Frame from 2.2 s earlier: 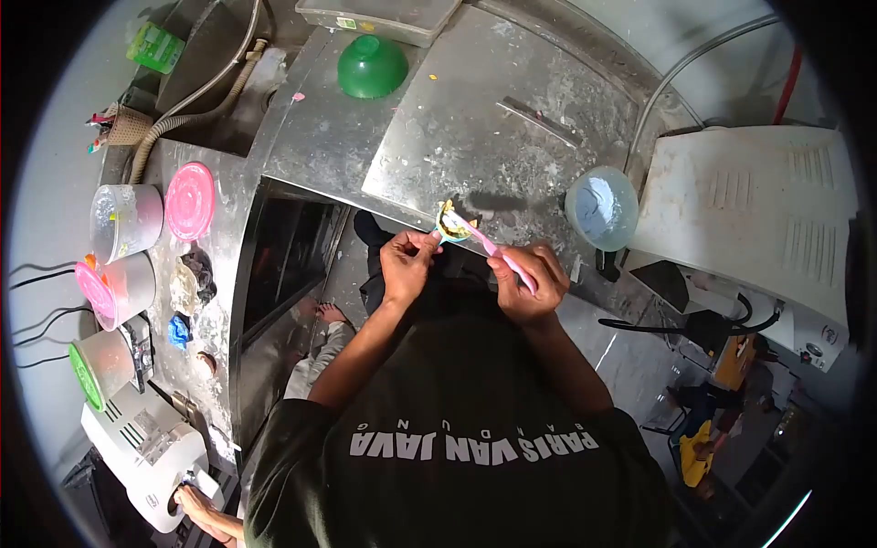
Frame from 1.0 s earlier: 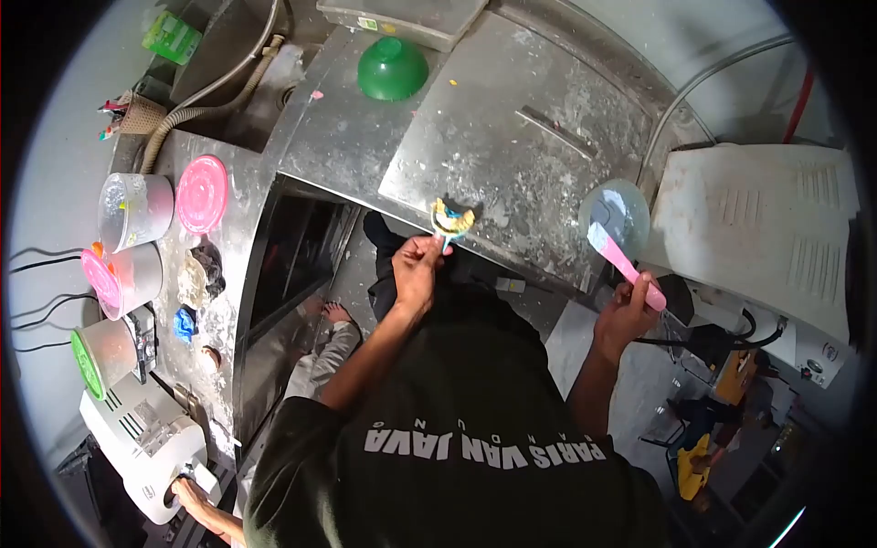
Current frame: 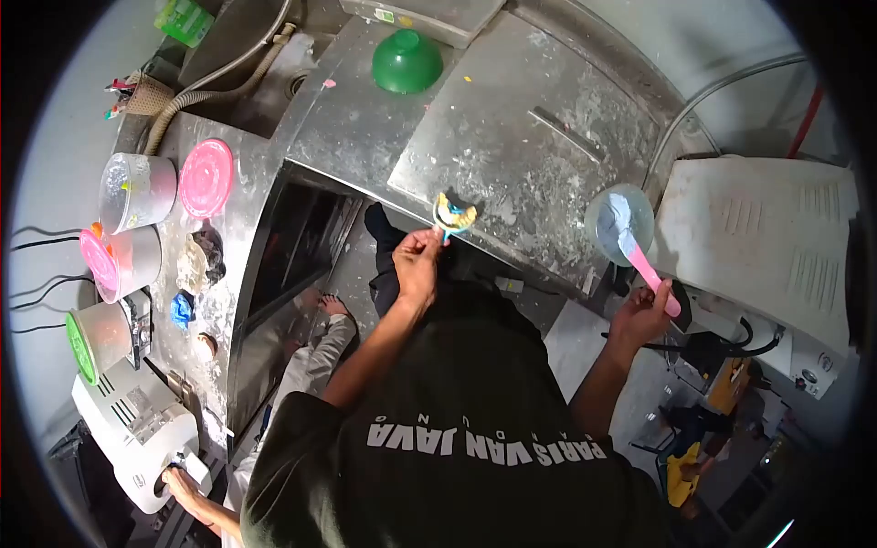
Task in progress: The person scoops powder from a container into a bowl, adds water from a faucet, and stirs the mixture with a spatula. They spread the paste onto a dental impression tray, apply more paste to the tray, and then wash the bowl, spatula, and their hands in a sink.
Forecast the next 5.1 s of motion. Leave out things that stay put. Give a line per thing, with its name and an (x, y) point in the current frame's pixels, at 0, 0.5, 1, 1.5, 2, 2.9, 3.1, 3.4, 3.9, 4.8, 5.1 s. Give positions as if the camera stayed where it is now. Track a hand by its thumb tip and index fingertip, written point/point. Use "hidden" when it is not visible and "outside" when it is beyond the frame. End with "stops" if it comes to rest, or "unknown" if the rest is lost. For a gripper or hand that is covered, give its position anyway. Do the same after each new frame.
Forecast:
pink mixing spatula: (648, 271) (648, 271) (645, 273) (650, 272) (652, 274) (651, 271) (652, 272) (654, 273) (635, 252) (510, 248) (488, 260)
right hand: (670, 287)/(660, 292) (671, 283)/(662, 285) (668, 284)/(662, 287) (673, 282)/(665, 284) (673, 283)/(666, 285) (672, 283)/(666, 285) (672, 281)/(668, 283) (671, 281)/(669, 280) (640, 249)/(644, 252) (519, 255)/(531, 251) (490, 266)/(499, 260)

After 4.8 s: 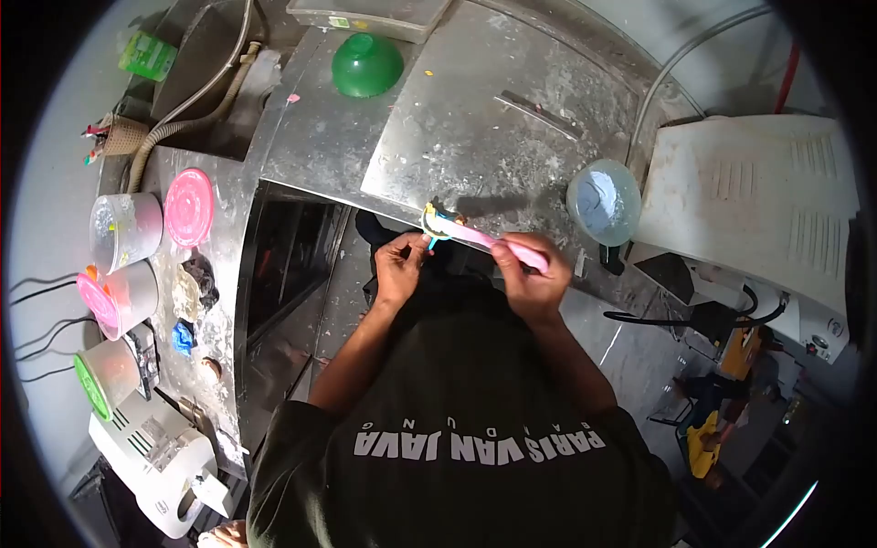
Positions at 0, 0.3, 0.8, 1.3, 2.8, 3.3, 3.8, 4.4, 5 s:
pink mixing spatula: (486, 241) (465, 256) (465, 258) (514, 239) (616, 228) (634, 233) (472, 240) (446, 253) (452, 255)
right hand: (497, 247)/(509, 241) (467, 262)/(475, 255) (468, 267)/(476, 262) (526, 247)/(537, 239) (625, 224)/(627, 225) (657, 236)/(651, 244) (483, 241)/(492, 237) (449, 263)/(455, 254) (454, 265)/(462, 255)

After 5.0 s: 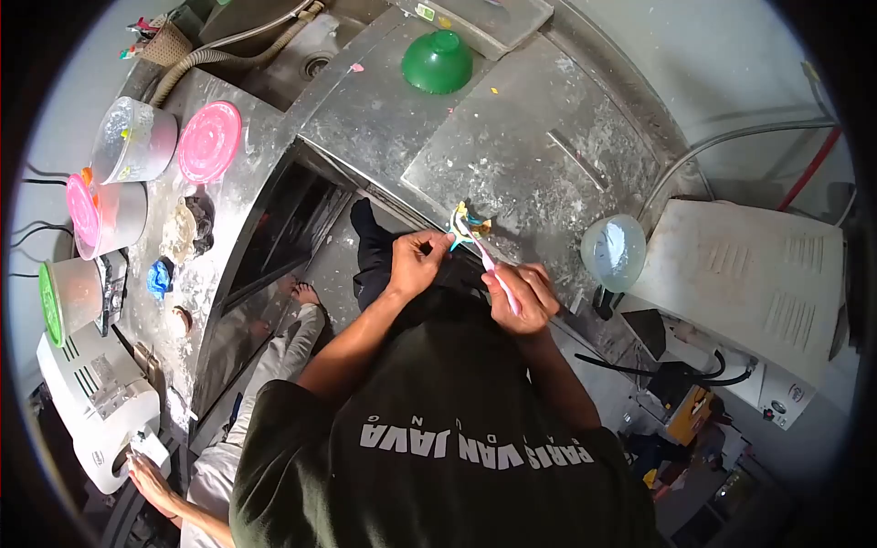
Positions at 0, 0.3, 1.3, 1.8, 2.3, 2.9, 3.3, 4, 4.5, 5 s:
blue dental impression tray with yellow mold: (467, 227) (465, 228) (456, 219) (456, 219) (466, 222) (462, 222) (459, 221) (448, 213) (450, 214) (458, 215)
pink mixing spatula: (489, 264) (520, 269) (648, 288) (644, 288) (639, 289) (641, 290) (641, 288) (634, 274) (628, 277) (644, 283)
left hand: (450, 238)/(448, 249) (451, 239)/(452, 248) (447, 235)/(453, 244) (450, 238)/(456, 251) (454, 236)/(461, 247) (447, 237)/(450, 246) (441, 230)/(445, 239) (434, 230)/(437, 236) (438, 229)/(439, 239) (442, 227)/(443, 237)
right hand: (486, 274)/(500, 267) (525, 280)/(539, 274) (666, 301)/(656, 302) (662, 302)/(652, 306) (659, 302)/(648, 306) (662, 302)/(649, 306) (663, 299)/(649, 303) (639, 279)/(643, 279) (642, 276)/(638, 279) (663, 288)/(657, 296)

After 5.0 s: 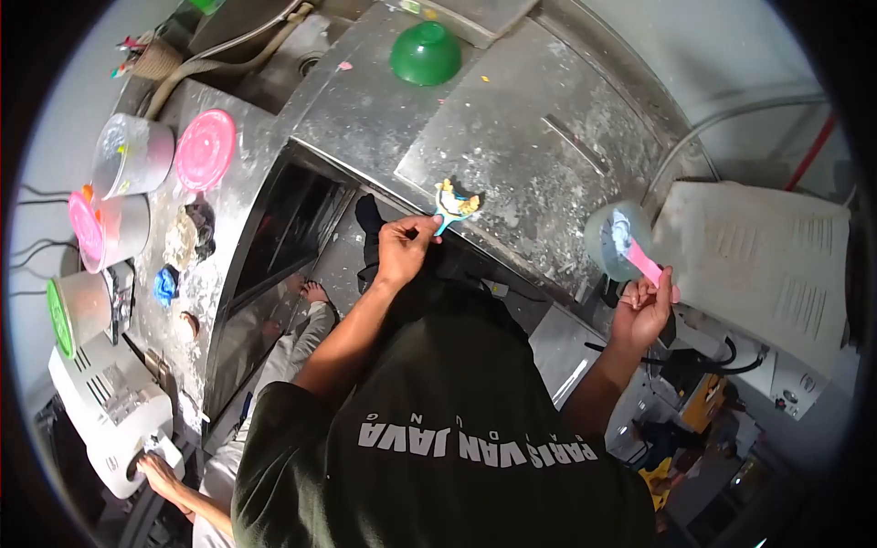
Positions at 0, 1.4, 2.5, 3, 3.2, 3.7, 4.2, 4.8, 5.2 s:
pink mixing spatula: (648, 269) (471, 237) (613, 239) (655, 264) (659, 266) (665, 270) (661, 273) (622, 256) (629, 260)
left hand: (438, 220)/(441, 230) (435, 216)/(434, 234) (430, 217)/(433, 224) (431, 211)/(430, 217) (428, 214)/(428, 219) (431, 215)/(430, 219) (431, 210)/(431, 212) (434, 208)/(437, 215) (444, 211)/(446, 215)
right hand: (668, 274)/(662, 282) (474, 247)/(484, 241) (634, 257)/(627, 252) (671, 280)/(661, 278) (673, 281)/(664, 279) (680, 284)/(669, 284) (673, 287)/(666, 285) (629, 255)/(634, 255) (644, 263)/(642, 264)

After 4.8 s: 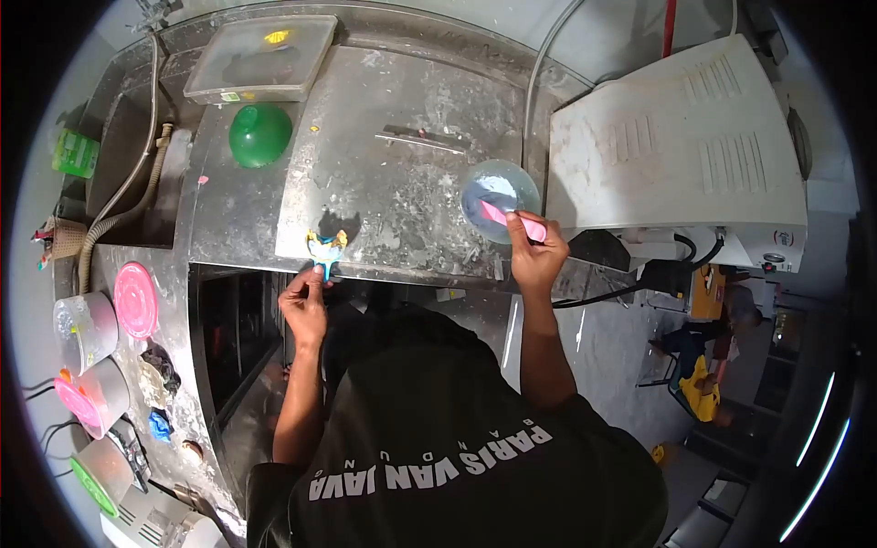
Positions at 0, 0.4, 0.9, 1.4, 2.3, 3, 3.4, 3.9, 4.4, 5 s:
blue dental impression tray with yellow mold: (325, 249) (333, 247) (346, 239) (334, 245) (328, 239) (339, 244) (365, 235) (403, 230) (414, 218) (417, 209)
pink mixing spatula: (508, 221) (523, 219) (502, 221) (371, 271) (368, 273) (367, 277) (517, 220) (515, 217) (522, 212) (475, 237)
left hand: (317, 269)/(325, 272) (326, 267)/(331, 269) (335, 262)/(343, 266) (323, 266)/(335, 276) (320, 262)/(332, 277) (329, 265)/(339, 277) (354, 257)/(360, 264) (391, 252)/(394, 259) (399, 240)/(402, 249) (403, 230)/(408, 242)
right hand: (514, 216)/(520, 213) (540, 213)/(539, 215) (528, 220)/(527, 221) (381, 286)/(388, 269) (376, 289)/(383, 274) (377, 288)/(385, 274) (548, 224)/(547, 223) (516, 213)/(525, 211) (540, 204)/(541, 211) (486, 250)/(500, 239)

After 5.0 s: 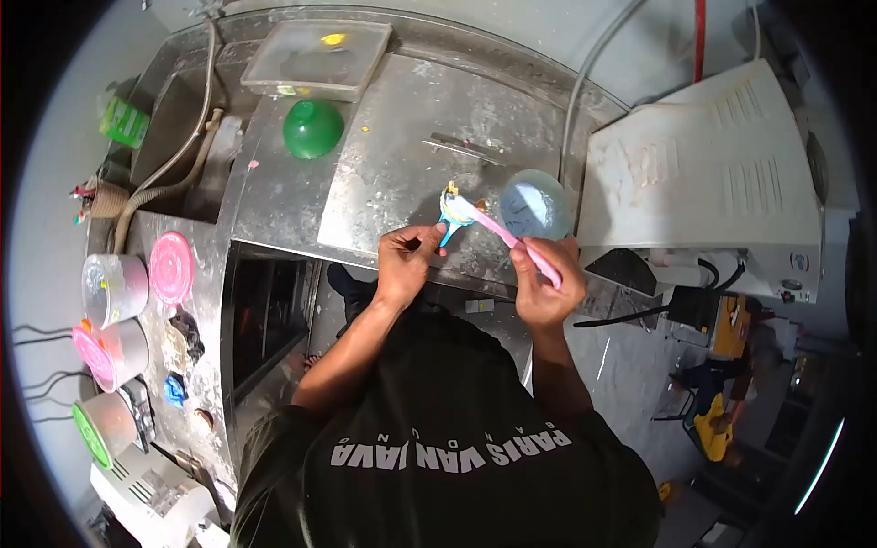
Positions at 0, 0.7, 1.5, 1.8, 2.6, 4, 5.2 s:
blue dental impression tray with yellow mold: (458, 211) (442, 211) (438, 215) (440, 216) (447, 223) (453, 212) (440, 212)
pink mixing spatula: (508, 238) (477, 251) (477, 251) (513, 246) (543, 229) (487, 248) (491, 252)
left hand: (442, 228)/(446, 241) (429, 229)/(434, 242) (426, 234)/(432, 247) (429, 234)/(432, 249) (431, 242)/(433, 252) (438, 231)/(442, 245) (425, 226)/(430, 243)
right hand: (518, 251)/(531, 242) (480, 263)/(495, 252) (480, 262)/(492, 251) (532, 259)/(540, 252) (553, 222)/(556, 225) (493, 266)/(505, 257) (496, 262)/(505, 252)

